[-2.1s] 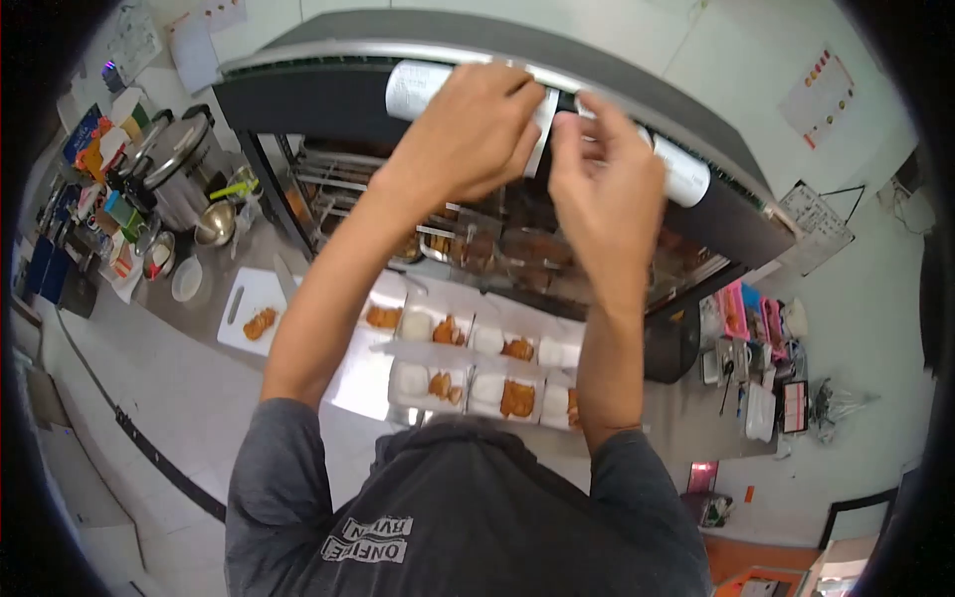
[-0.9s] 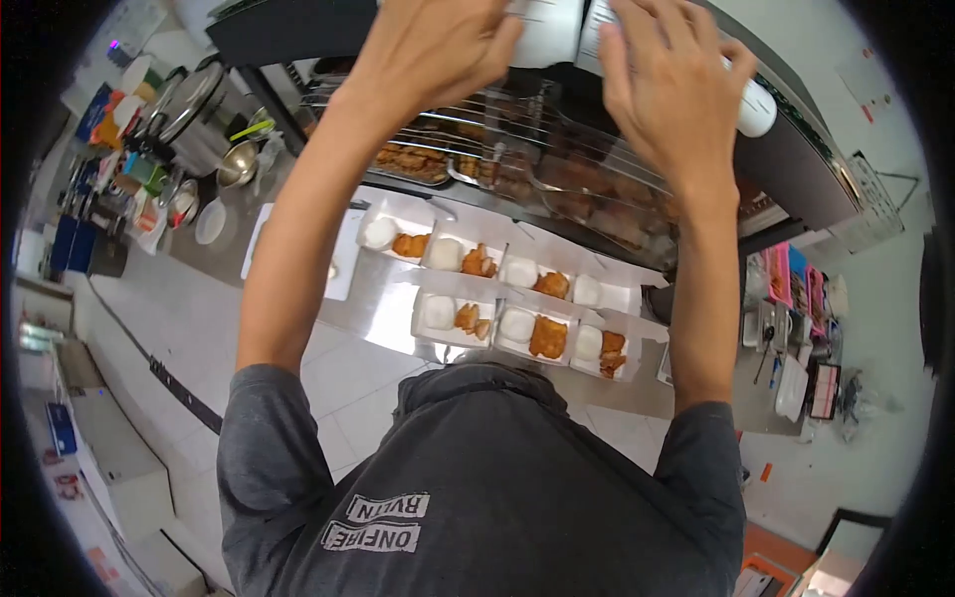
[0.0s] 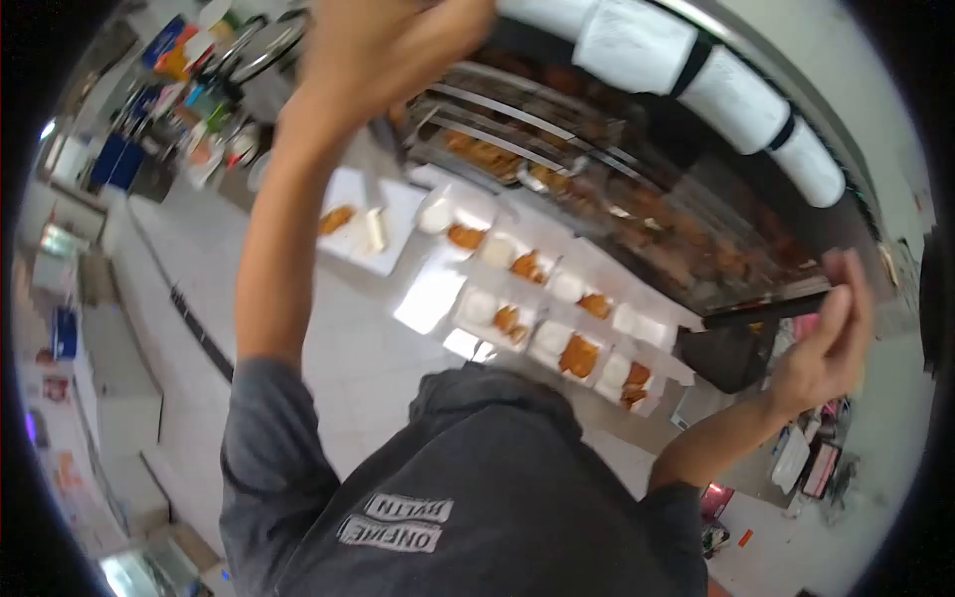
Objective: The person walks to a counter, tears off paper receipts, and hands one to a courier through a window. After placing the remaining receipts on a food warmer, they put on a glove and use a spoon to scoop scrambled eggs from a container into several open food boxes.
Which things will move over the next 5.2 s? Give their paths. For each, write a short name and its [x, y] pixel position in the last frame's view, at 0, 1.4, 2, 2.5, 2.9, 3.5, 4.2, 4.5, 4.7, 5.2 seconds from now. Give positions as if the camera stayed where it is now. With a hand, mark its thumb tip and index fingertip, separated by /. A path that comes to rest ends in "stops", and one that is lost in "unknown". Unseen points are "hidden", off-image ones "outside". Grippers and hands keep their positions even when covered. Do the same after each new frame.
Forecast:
left hand: outside [584, 291]/[617, 303] [510, 329]/[529, 335] [472, 335]/[452, 303] [471, 329]/[455, 303] [462, 325]/[445, 303] [434, 338]/[429, 344] [442, 306]/[442, 308] [432, 322]/[434, 335] [511, 409]/[502, 415]
right hand: [838, 274]/[843, 243] [589, 334]/[604, 284] [548, 395]/[558, 369] [604, 377]/[611, 380] [656, 398]/[655, 401] [659, 411]/[657, 408] [618, 469]/[623, 463] [647, 409]/[648, 406] [644, 430]/[635, 432] [619, 511]/[617, 516]

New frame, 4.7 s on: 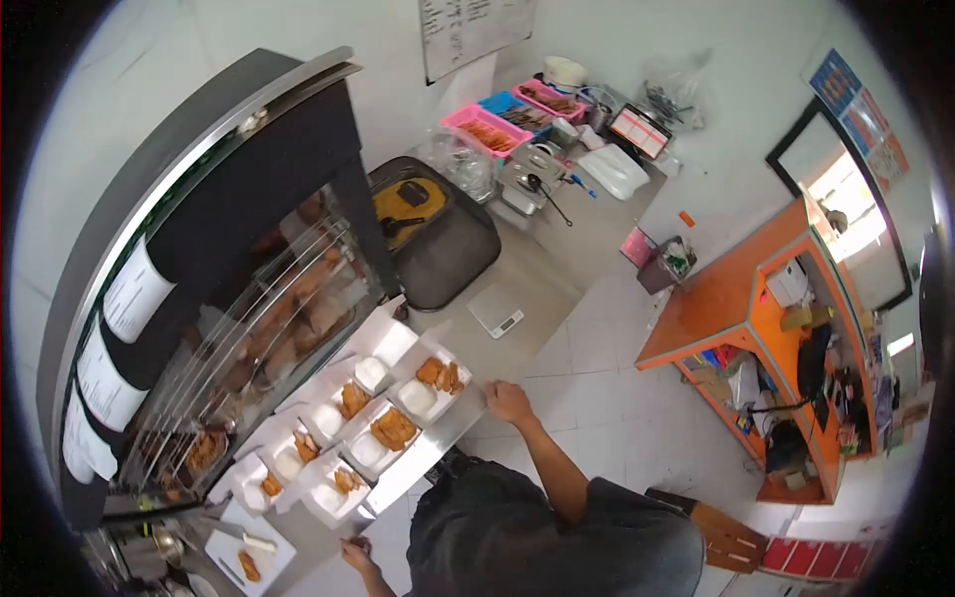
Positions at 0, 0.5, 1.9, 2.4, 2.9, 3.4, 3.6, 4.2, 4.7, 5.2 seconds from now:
white food box with only rice: [382, 361] [382, 361] [382, 361] [382, 361] [380, 360] [399, 350] [402, 345] stops
left hand: [339, 534]/[354, 533] [440, 488]/[445, 497] [503, 387]/[504, 388] [407, 421]/[413, 426] [408, 426]/[413, 427] [413, 425]/[416, 427] [408, 420]/[413, 424] [356, 471]/[357, 470] [350, 474]/[355, 478] [323, 506]/[327, 507]
right hand: [487, 381]/[491, 386] [588, 396]/[596, 395] [539, 287]/[534, 290] [453, 358]/[462, 353] [399, 338]/[418, 336] [431, 336]/[444, 331] [440, 316]/[455, 314] [388, 471]/[401, 457] [441, 446]/[454, 430] [461, 444]/[466, 435]

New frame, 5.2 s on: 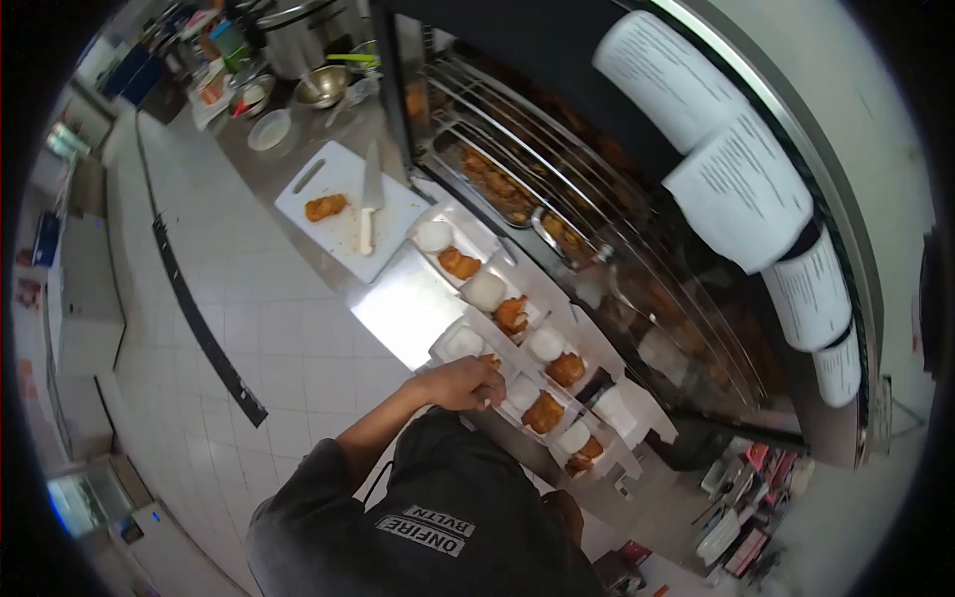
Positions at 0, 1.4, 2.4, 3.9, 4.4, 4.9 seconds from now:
left hand: [497, 397]/[491, 396] [622, 471]/[642, 439] [542, 426]/[561, 409] [649, 521]/[649, 514] [695, 509]/[691, 506] [700, 504]/[695, 500]
right hand: [543, 493]/[546, 490] [521, 505]/[517, 507] [524, 502]/[526, 505] [755, 503]/[756, 502] [774, 452]/[783, 445] [773, 443]/[776, 437]

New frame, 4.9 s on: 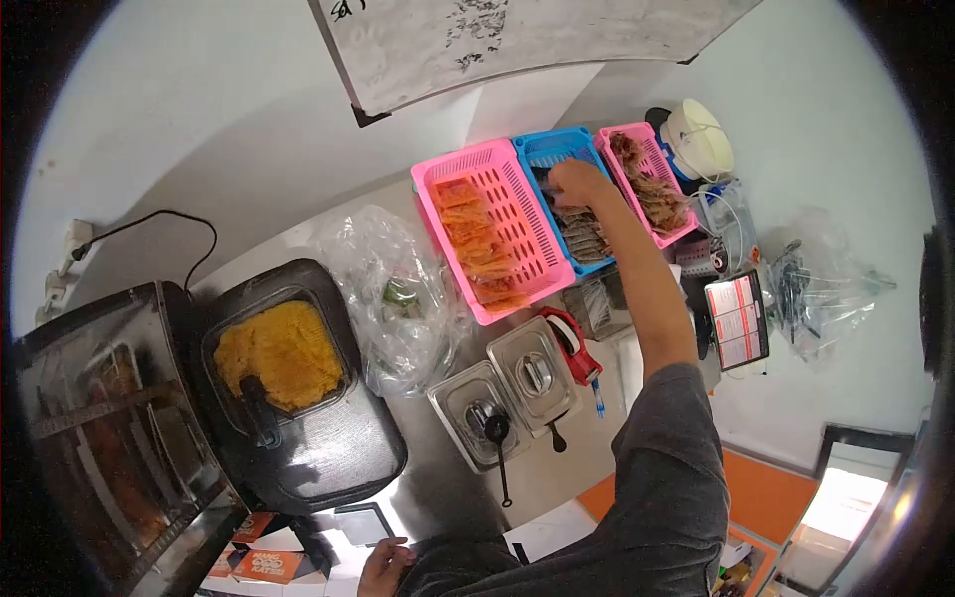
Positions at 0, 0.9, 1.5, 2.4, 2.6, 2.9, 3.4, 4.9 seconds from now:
dark sauce packet: hidden [391, 583] [264, 596] [272, 558] stops
dark sauce packet: hidden [380, 587] outside [280, 596] [272, 596] [244, 591] [206, 561] [206, 561]
left hand: [406, 555]/[409, 542] outside outside outside outside outside [206, 596]/[208, 585] [365, 576]/[369, 576]
right hand: [560, 200]/[556, 182] outside outside outside outside outside/[214, 595] outside/[202, 590] [566, 211]/[565, 193]

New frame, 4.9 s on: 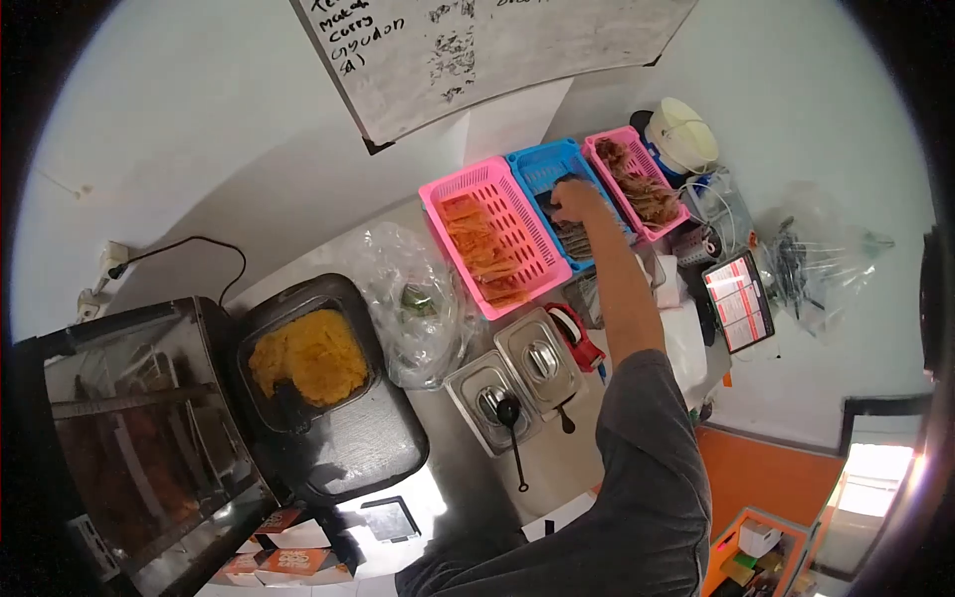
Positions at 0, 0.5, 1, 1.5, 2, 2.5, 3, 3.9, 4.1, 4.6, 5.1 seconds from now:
dark sauce packet: hidden hidden [537, 334] [251, 565] [219, 535] stops
dark sauce packet: hidden hidden hidden hidden hidden hidden hidden [603, 215] [475, 327] [226, 530] [179, 520]
left hand: [390, 575]/[394, 576] [413, 596]/[420, 596] outside outside outside outside [379, 581]/[381, 579] outside outside outside outside
right hand: [559, 214]/[557, 199] [559, 187]/[559, 185] [514, 362]/[521, 348] outside/[230, 595] [184, 553]/[183, 543] [264, 589]/[265, 580] [561, 287]/[564, 280] [597, 193]/[604, 195] [504, 363]/[515, 360] outside outside

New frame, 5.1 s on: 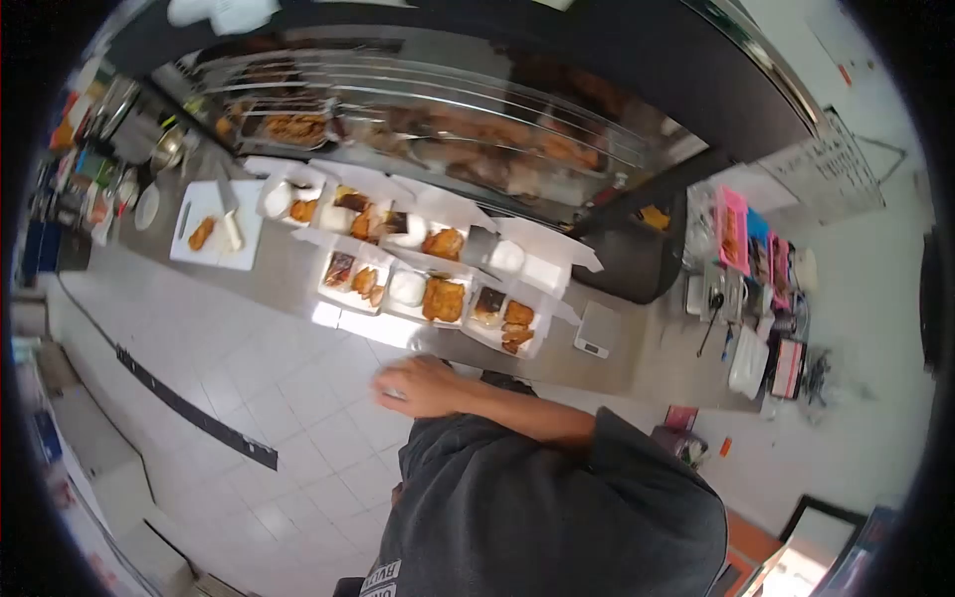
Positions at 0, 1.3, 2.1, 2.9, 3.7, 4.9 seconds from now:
dark sauce packet: hidden [760, 240] [378, 315] hidden hidden hidden
clear plastic glove: hidden hidden [124, 209] [141, 150] [85, 194] [90, 228]
left hand: [404, 475]/[404, 471] [490, 462]/[484, 466] [402, 462]/[396, 454] [181, 381]/[193, 384] [133, 221]/[128, 209] [142, 256]/[143, 251]
right hand: [383, 391]/[389, 384] [763, 250]/[762, 249] [349, 358]/[354, 351] [179, 133]/[182, 120] [147, 196]/[146, 193] [163, 213]/[174, 200]

